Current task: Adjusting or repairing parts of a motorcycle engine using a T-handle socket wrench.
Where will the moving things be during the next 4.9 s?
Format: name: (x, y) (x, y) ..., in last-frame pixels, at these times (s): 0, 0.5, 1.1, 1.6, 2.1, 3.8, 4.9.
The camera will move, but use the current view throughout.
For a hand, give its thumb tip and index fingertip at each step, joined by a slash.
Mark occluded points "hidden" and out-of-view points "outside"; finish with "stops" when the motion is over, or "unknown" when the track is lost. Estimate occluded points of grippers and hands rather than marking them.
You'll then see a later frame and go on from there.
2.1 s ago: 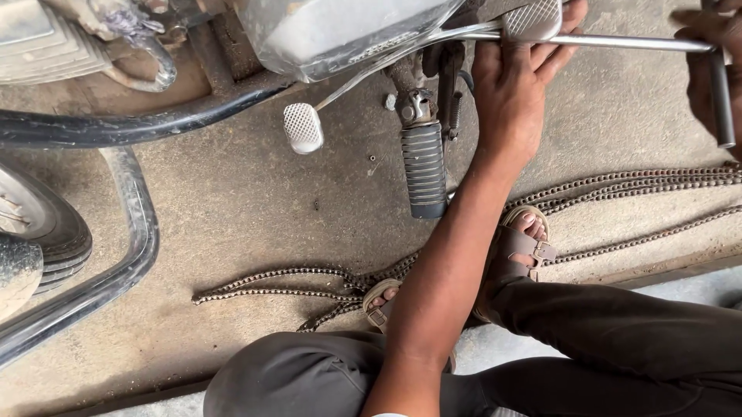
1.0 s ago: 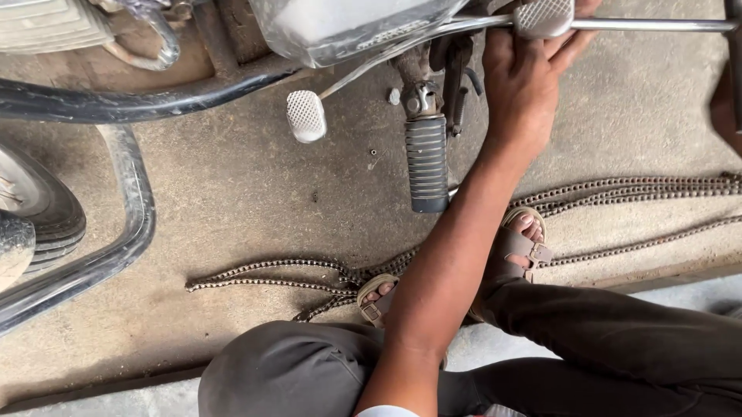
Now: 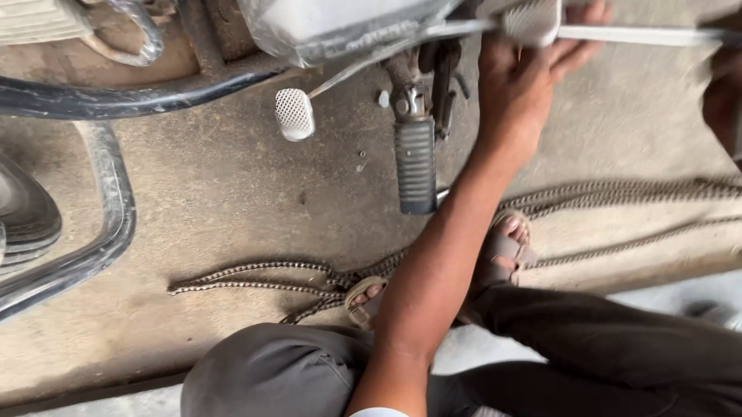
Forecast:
T-handle socket wrench: (638, 35) (619, 44) (623, 52) (610, 35) (614, 46) (627, 23) (634, 38)
left hand: (548, 25)/(564, 17) (544, 25)/(562, 13) (553, 33)/(558, 17) (545, 24)/(551, 11) (538, 26)/(542, 12) (552, 12)/(568, 2) (559, 19)/(569, 11)
right hand: (673, 61)/(666, 70) (715, 21)/(687, 37) (687, 75)/(693, 90) unknown

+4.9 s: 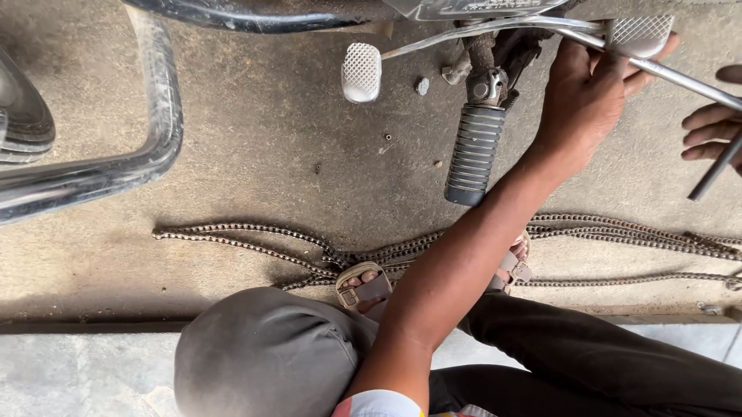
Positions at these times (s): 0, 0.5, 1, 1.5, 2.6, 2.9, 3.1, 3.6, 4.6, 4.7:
T-handle socket wrench: (672, 76) (653, 58) (654, 61) (671, 57) (657, 54) (655, 54) (643, 60) (625, 58) (657, 19) (661, 23)
left hand: (622, 42)/(631, 36) (627, 35)/(633, 24) (629, 32)/(634, 31) (645, 14)/(634, 19) (631, 14)/outside (621, 8)/outside (622, 16)/(644, 8) (605, 30)/(634, 20) (590, 1)/outside (596, 1)/outside

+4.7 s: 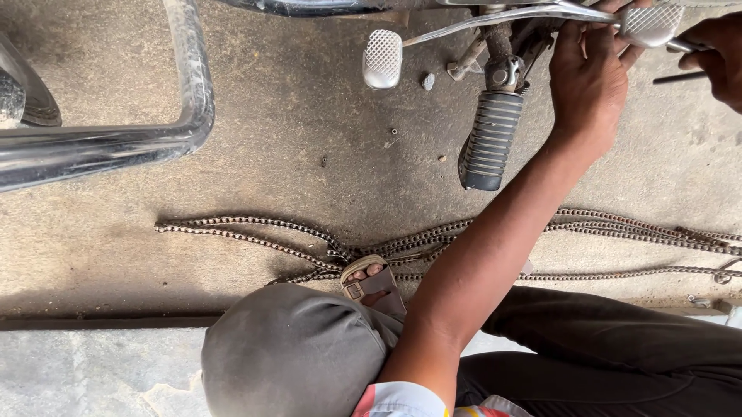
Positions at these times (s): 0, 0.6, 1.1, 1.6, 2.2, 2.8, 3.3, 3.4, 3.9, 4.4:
T-handle socket wrench: (675, 44) (640, 54) (631, 70) (623, 112) (585, 120) stops
chrome heel-toe gear shift lever: (511, 14) (511, 14) (511, 14) (511, 14) (511, 14) outside outside outside outside outside
left hand: (605, 19)/(619, 16) (606, 26)/(622, 21) (599, 28)/(613, 9) (592, 45)/(603, 43) (493, 247)/(495, 227) (385, 69)/(373, 6) (374, 61)/(366, 2) (373, 59)/(370, 4) (368, 67)/outside (371, 88)/(381, 4)
right hand: (679, 58)/(680, 56) (642, 81)/(657, 71) (643, 92)/(641, 90) (614, 124)/(628, 110) (625, 78)/(608, 98) outside outside/(622, 8) outside/(626, 7) outside/(625, 6) outside/(630, 21)

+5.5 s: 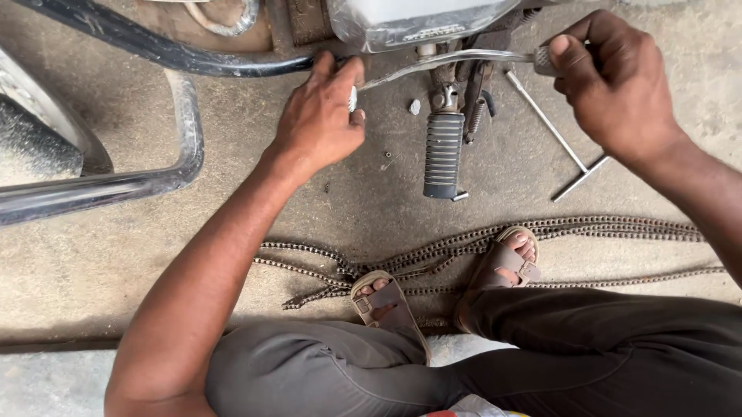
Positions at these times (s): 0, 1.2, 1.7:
left hand: (351, 120)/(354, 80) (341, 117)/(351, 63) (368, 89)/(365, 71)
right hand: (561, 45)/(564, 71) (550, 50)/(559, 71) (552, 38)/(552, 60)

